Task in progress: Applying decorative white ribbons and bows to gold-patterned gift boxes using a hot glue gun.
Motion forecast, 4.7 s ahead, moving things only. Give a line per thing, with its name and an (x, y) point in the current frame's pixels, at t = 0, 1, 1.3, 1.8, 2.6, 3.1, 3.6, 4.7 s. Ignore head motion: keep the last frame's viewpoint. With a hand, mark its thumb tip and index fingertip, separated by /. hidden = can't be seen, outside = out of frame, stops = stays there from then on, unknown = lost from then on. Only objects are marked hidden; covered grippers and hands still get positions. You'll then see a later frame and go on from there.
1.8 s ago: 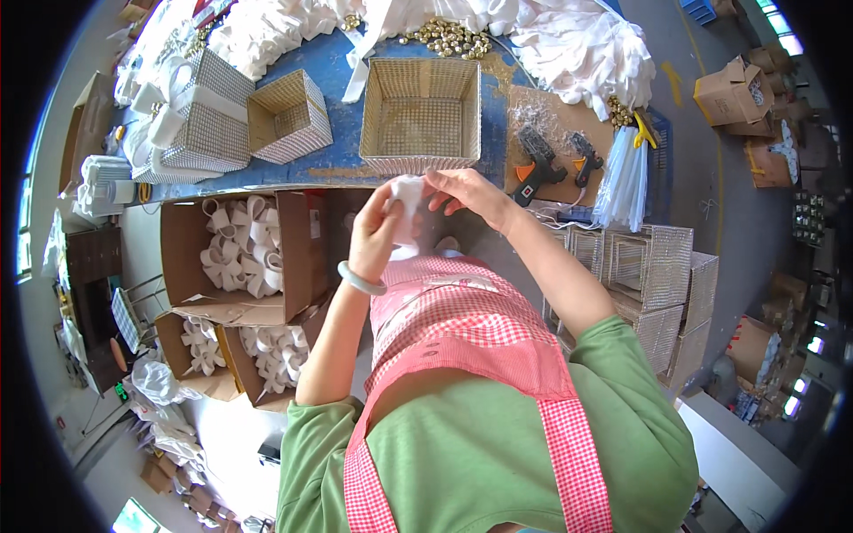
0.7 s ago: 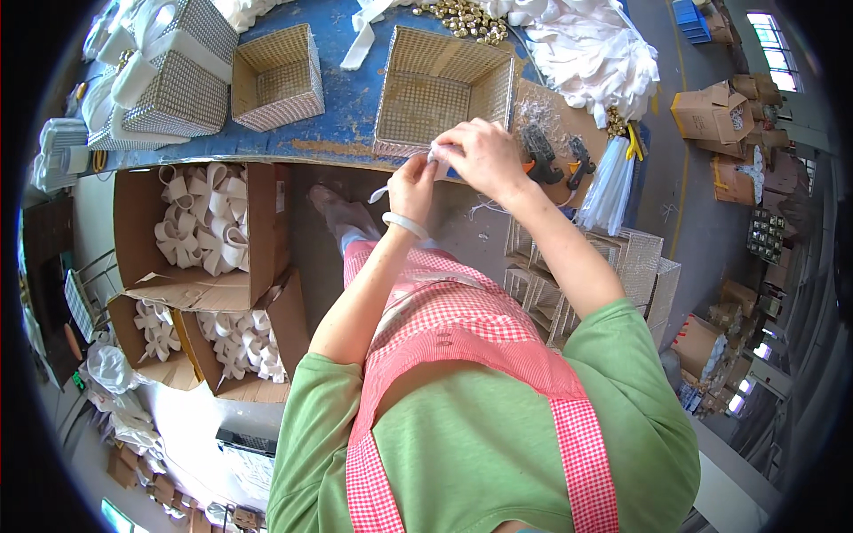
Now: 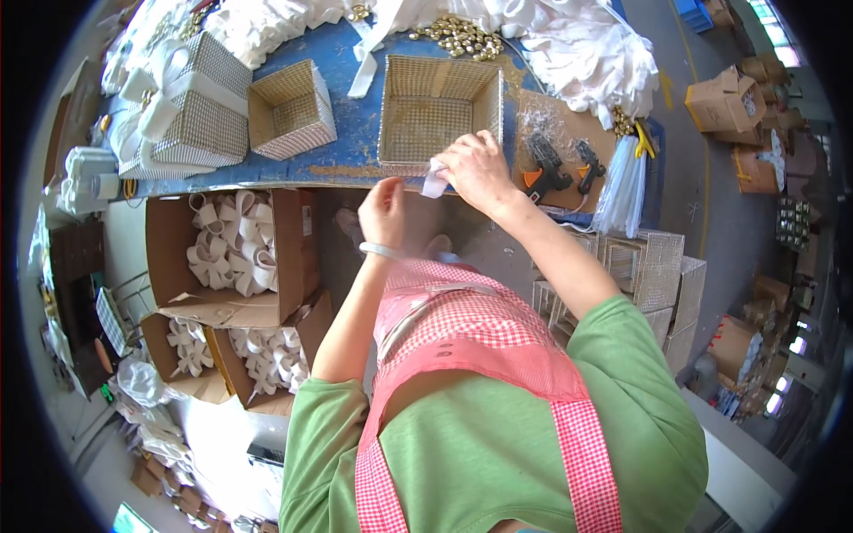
large gold-patterned gift box: (441, 115) (437, 144) (431, 129) (431, 128) (445, 131) stops
white ribbon strip: (435, 180) (430, 156) (418, 141) (425, 128) (439, 130) (431, 160) (369, 132) outside
small glue gun with yellow trigger: (588, 163) (588, 163) (588, 163) (585, 162) (613, 195) (588, 177) (553, 145) (517, 69)
left hand: (408, 185)/(408, 181) (445, 89)/(438, 88) (432, 76)/(432, 62) (432, 202)/(424, 193) (462, 184)/(455, 180) (431, 219)/(419, 204) (372, 184)/(425, 128) outside
right hand: (451, 170)/(453, 161) (491, 239)/(487, 234) (531, 229)/(526, 226) (576, 175)/(583, 181) (595, 209)/(595, 200) (573, 200)/(569, 189) (548, 174)/(539, 159) (525, 100)/(539, 85)

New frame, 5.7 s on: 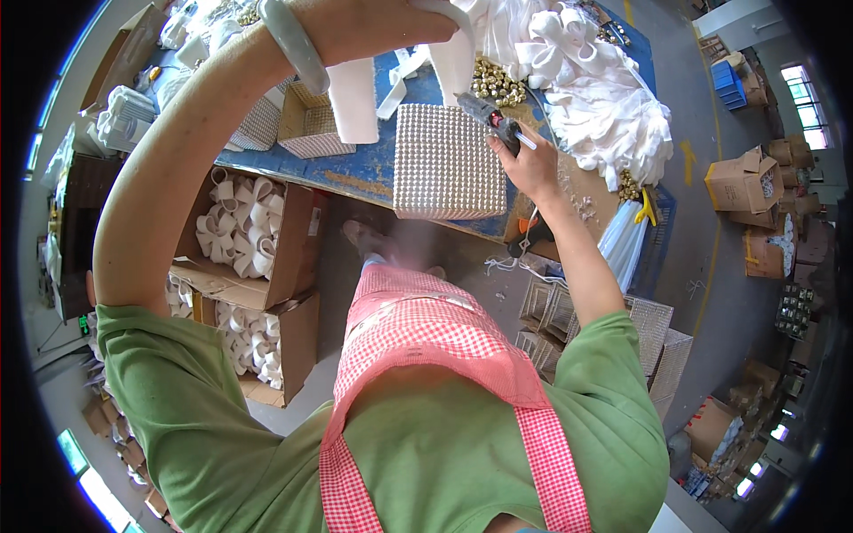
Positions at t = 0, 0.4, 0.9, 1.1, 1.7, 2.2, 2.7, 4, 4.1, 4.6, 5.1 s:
white ribbon strip: (450, 27) (449, 29) (439, 41) (423, 95) (463, 195) (456, 189) (449, 167) (451, 141) (451, 146) (451, 162) (443, 177)
small glue gun with yellow trigger: (490, 120) (487, 123) (491, 123) (515, 134) (532, 193) (518, 185) (518, 183) (516, 183) (516, 182) (527, 192) (531, 122)
left hand: (448, 22)/(435, 19) (454, 27)/(442, 22) (449, 59)/(440, 54) (442, 112)/(444, 100) (458, 295)/(448, 287) (458, 285)/(452, 282) (457, 237)/(455, 230) (474, 206)/(472, 167) (472, 221)/(474, 182) (395, 206)/(395, 176) (405, 125)/(404, 121)
right hand: (499, 137)/(511, 131) (495, 138)/(505, 129) (495, 139)/(510, 131) (516, 152)/(525, 148) (521, 203)/(523, 198) (506, 197)/(516, 193) (508, 197)/(518, 194) (508, 198)/(516, 194) (508, 198)/(516, 194) (518, 202)/(519, 199) (518, 136)/(523, 136)

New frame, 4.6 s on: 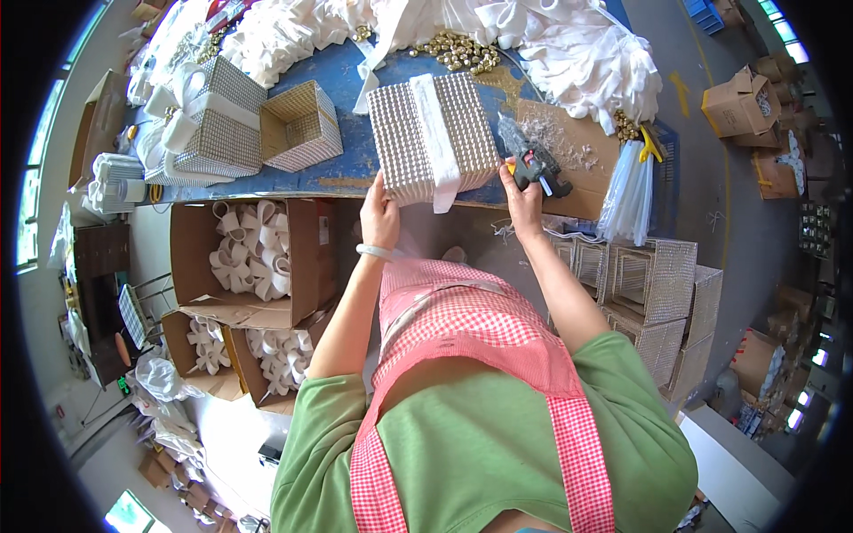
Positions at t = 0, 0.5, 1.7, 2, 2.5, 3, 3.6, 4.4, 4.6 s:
white ribbon strip: (437, 140) (434, 158) (433, 160) (438, 163) (424, 91) (437, 59) (432, 58) (428, 57) (424, 56)
small glue gun with yellow trigger: (521, 153) (509, 83) (557, 169) (533, 162) (529, 146) (521, 124) (499, 98) (477, 104) (474, 103)
left hand: (392, 196)/(385, 167) (384, 115)/(383, 112) (447, 243)/(432, 229) (407, 234)/(425, 199) (430, 76)/(417, 61) (448, 38)/(439, 31) (458, 29)/(450, 23) (446, 27)/(442, 23) (443, 28)/(441, 23)
right hand: (513, 165)/(515, 162) (499, 99)/(505, 98) (549, 183)/(547, 178) (527, 186)/(526, 177) (524, 175)/(526, 162) (517, 159)/(529, 142) (500, 126)/(518, 114) (482, 122)/(496, 112) (476, 120)/(492, 109)

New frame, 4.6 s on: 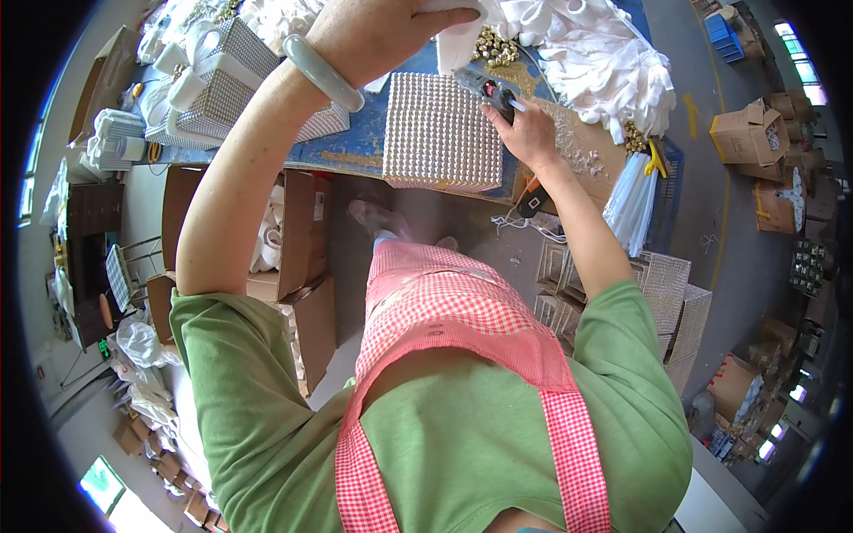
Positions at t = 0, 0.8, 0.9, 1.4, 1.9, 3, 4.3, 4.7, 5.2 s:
large gold-patterned gift box: (443, 131) (443, 131) (443, 131) (444, 129) (445, 129) (444, 128) (443, 148) stops
white ribbon strip: (458, 35) (457, 141) (456, 142) (446, 141) (446, 133) (447, 118) (443, 148) (442, 155) (444, 144)
small glue gun with yellow trigger: (490, 93) (539, 143) (530, 141) (514, 139) (514, 140) (513, 137) (528, 107) (495, 157) (525, 156)
left hand: (482, 10)/(479, 5) (452, 224)/(456, 214) (453, 228)/(455, 220) (450, 220)/(448, 217) (450, 204)/(451, 191) (463, 179)/(461, 138) (416, 94)/(412, 78) (454, 133)/(461, 98) (424, 200)/(459, 182)
right hand: (491, 110)/(508, 102) (530, 152)/(525, 148) (519, 151)/(526, 146) (507, 151)/(520, 149) (509, 151)/(520, 150) (506, 152)/(517, 152) (517, 115)/(522, 115) (496, 173)/(511, 160) (518, 171)/(527, 170)

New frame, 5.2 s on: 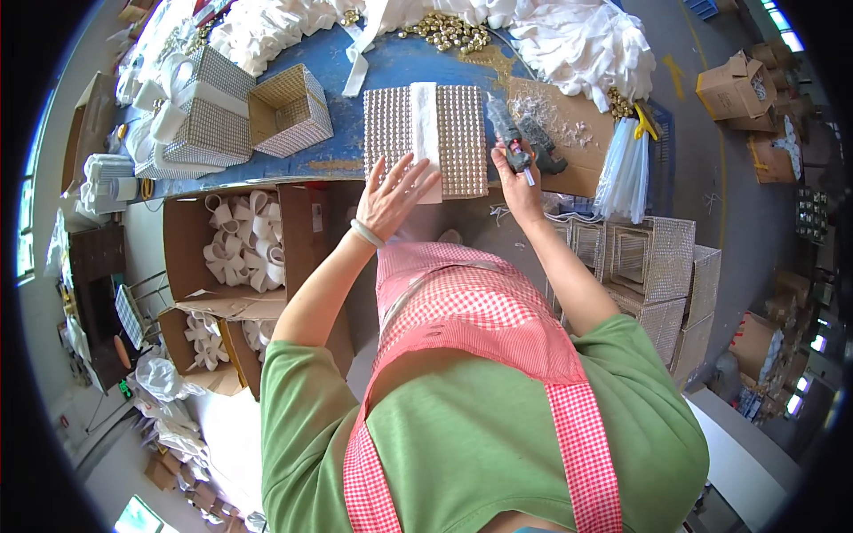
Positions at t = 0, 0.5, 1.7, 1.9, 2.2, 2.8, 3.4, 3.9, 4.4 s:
white ribbon strip: (425, 137) (422, 132) (421, 130) (422, 130) (422, 130) (422, 130) (416, 115) (418, 67) (421, 68)
small glue gun with yellow trigger: (508, 136) (533, 154) (459, 171) (451, 171) (460, 171) (461, 174) (491, 160) (505, 114) (482, 90)
left hand: (415, 195)/(445, 172) (421, 168)/(421, 159) (409, 139)/(417, 149) (409, 139)/(419, 149) (409, 138)/(418, 147) (408, 139)/(417, 147) (401, 102)/(407, 105) (414, 28)/(410, 32) (426, 31)/(422, 34)
right hand: (503, 152)/(512, 150) (531, 175)/(526, 170) (464, 191)/(479, 184) (459, 193)/(474, 186) (465, 191)/(481, 186) (465, 197)/(477, 190) (495, 183)/(492, 177) (509, 136)/(503, 131) (483, 120)/(491, 109)

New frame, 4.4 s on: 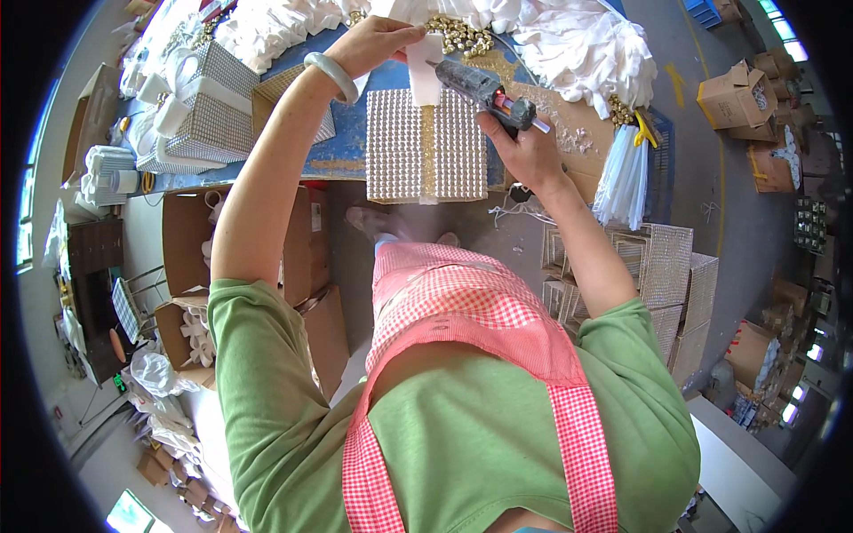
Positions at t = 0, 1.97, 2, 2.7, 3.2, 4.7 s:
white ribbon strip: (425, 69) (427, 120) (429, 124) (424, 136) (427, 141) (428, 148)
small glue gun with yellow trigger: (485, 93) (564, 149) (568, 151) (600, 165) (588, 150) (588, 150)
left hand: (432, 33)/(427, 35) (421, 145)/(420, 141) (424, 155)/(424, 151) (423, 189)/(430, 187) (430, 194)/(435, 190) (434, 215)/(438, 204)
right hand: (485, 123)/(494, 113) (572, 163)/(553, 174) (576, 166)/(557, 176) (601, 158)/(590, 161) (580, 144)/(581, 137) (450, 192)/(434, 167)

